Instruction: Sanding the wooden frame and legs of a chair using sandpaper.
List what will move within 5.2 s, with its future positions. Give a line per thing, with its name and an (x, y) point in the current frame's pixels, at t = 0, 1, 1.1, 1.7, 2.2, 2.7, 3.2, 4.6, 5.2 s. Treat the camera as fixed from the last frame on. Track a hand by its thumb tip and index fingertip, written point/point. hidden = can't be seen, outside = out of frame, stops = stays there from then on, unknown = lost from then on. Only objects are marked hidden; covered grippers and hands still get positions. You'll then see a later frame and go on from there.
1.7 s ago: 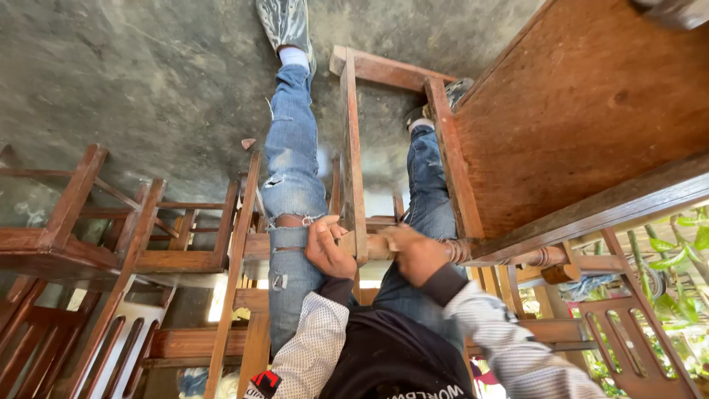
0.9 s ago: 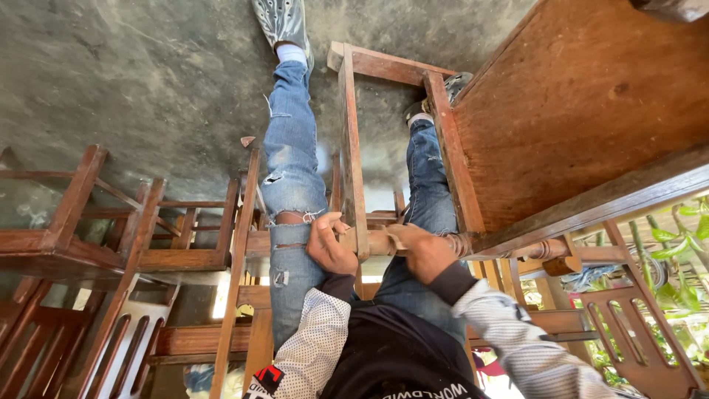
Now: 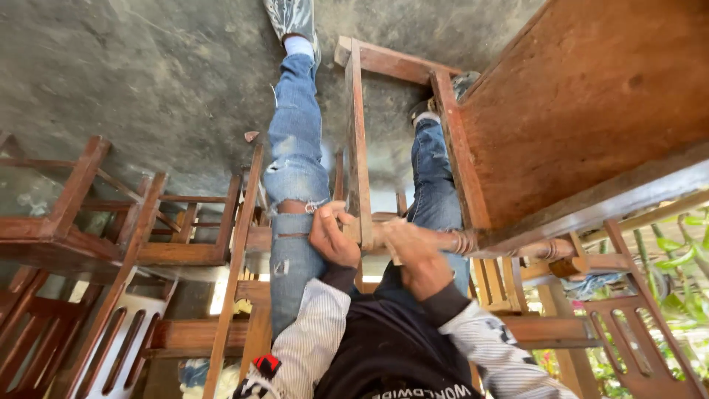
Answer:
small piece of brown sandpaper: (392, 248) (396, 255) (379, 265) (364, 293) (378, 264) (385, 256) (390, 252) (399, 240) (401, 229)
left hand: (324, 210)/(347, 206) (324, 223)/(337, 218) (327, 225)/(341, 218) (310, 248)/(322, 234) (390, 266)/(397, 256) (370, 274)/(383, 266) (381, 259)/(388, 251) (386, 247)/(385, 220) (398, 221)/(405, 206)
right hand: (399, 250)/(384, 226) (409, 278)/(391, 262) (395, 286)/(373, 277) (382, 307)/(362, 301) (386, 285)/(374, 281) (388, 244)/(399, 240) (392, 247)/(403, 252) (396, 234)/(415, 240) (388, 241)/(410, 253)

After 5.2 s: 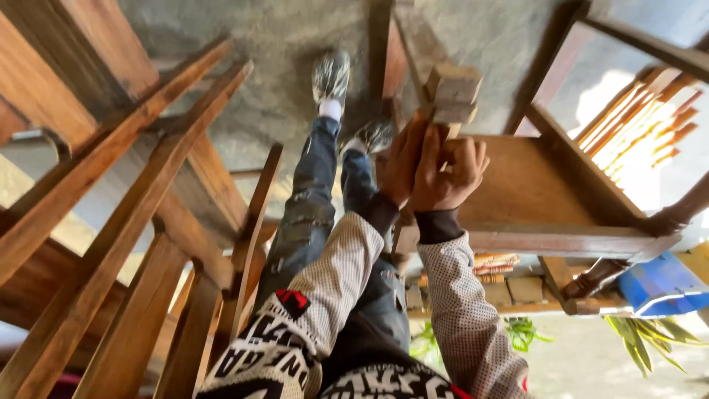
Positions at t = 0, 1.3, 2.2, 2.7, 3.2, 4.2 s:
left hand: (420, 128)/(438, 123) (421, 131)/(429, 124) (419, 128)/(429, 129) (427, 111)/(435, 116) (420, 121)/(422, 138) (452, 123)/(446, 136)
right hand: (430, 129)/(439, 161) (442, 140)/(442, 171) (446, 140)/(445, 168) (449, 124)/(450, 156) (444, 128)/(450, 161) (452, 127)/(451, 151)

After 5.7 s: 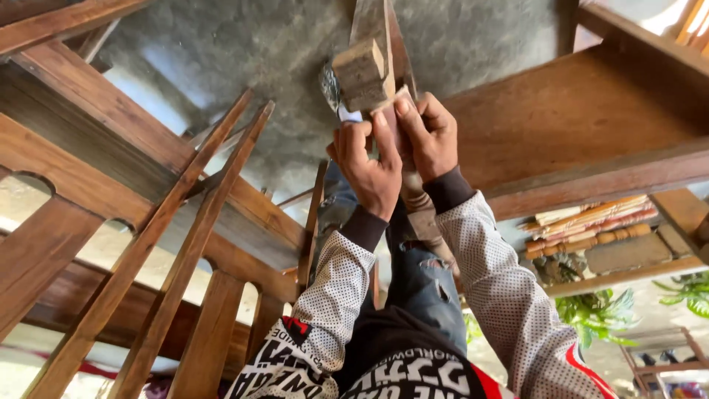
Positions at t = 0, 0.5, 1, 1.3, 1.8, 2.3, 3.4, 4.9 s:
small piece of brown sandpaper: (391, 113) (389, 128) (382, 146) (369, 128) (379, 129) (379, 131) (378, 120) (377, 130)
left hand: (381, 114)/(381, 133) (373, 125)/(379, 138) (372, 140)/(376, 145) (358, 122)/(371, 125) (368, 115)/(379, 124) (366, 119)/(378, 130) (367, 104)/(380, 114) (362, 118)/(377, 130)
right hand: (402, 106)/(412, 128) (391, 119)/(413, 141) (386, 134)/(407, 161) (370, 121)/(391, 147) (365, 121)/(384, 155) (378, 130)/(389, 163) (378, 112)/(394, 145) (388, 133)/(405, 164)

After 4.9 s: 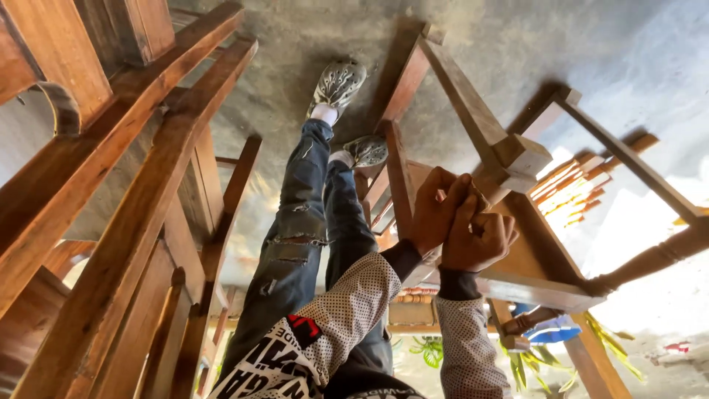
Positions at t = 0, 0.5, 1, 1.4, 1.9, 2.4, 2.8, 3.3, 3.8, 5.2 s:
small piece of brown sandpaper: (471, 192) (482, 185) (477, 193) (479, 192) (469, 210) (471, 200) (467, 205) (473, 185) (483, 182) (469, 177)
left hand: (479, 180)/(472, 193) (480, 170)/(469, 182) (470, 178)/(464, 186) (484, 177)/(473, 179) (476, 186)/(460, 192) (472, 182)/(460, 180) (475, 184)/(466, 187) (482, 166)/(472, 168) (477, 194)/(482, 166) (480, 156)/(492, 152)
right hand: (473, 198)/(474, 231) (481, 191)/(482, 222) (490, 197)/(490, 232) (493, 186)/(493, 218) (486, 201)/(490, 231) (486, 194)/(490, 225) (481, 198)/(486, 228) (486, 177)/(491, 210) (526, 225)/(506, 213) (540, 260)/(539, 258)

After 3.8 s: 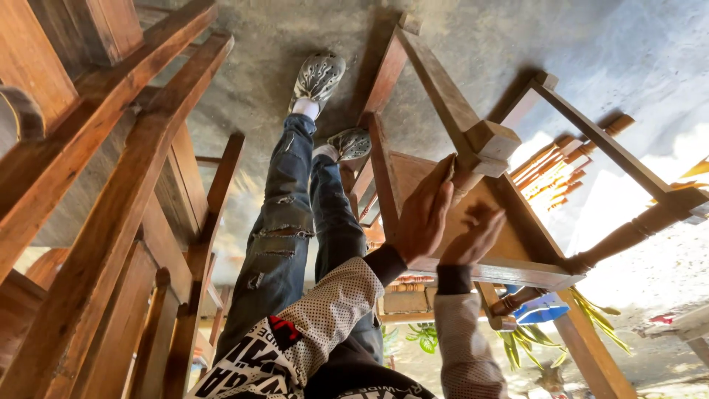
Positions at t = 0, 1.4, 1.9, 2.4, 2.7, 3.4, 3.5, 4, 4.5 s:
small piece of brown sandpaper: (454, 173) (443, 169) (438, 189) (484, 189) (475, 187) hidden hidden hidden hidden
left hand: (449, 184)/(454, 157) (452, 148)/(465, 144) (414, 164)/(466, 171) (472, 152)/(521, 176) (463, 159)/(506, 178) (482, 193)/(502, 181) (467, 203)/(486, 218) (463, 155)/(478, 164) (462, 173)/(481, 187)
right hand: (500, 213)/(482, 202) (518, 247)/(518, 245) (534, 244)/(532, 245) (533, 247)/(535, 245) (532, 249)/(533, 247) (527, 250)/(528, 246) (530, 251)/(531, 247) (527, 247)/(529, 244) (521, 244)/(523, 239)

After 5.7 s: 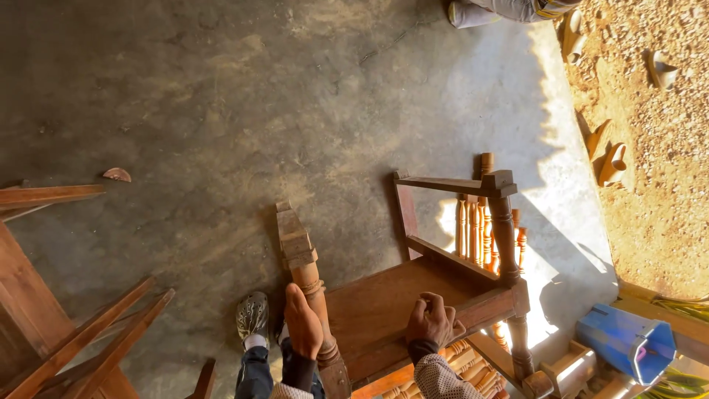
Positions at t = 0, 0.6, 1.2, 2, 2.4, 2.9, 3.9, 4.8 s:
left hand: (292, 289)/(318, 285) (289, 278)/(313, 272) (288, 273)/(310, 260) (294, 293)/(323, 282) (290, 282)/(315, 282) (289, 279)/(298, 279) (285, 269)/(318, 271) (277, 308)/(281, 292)

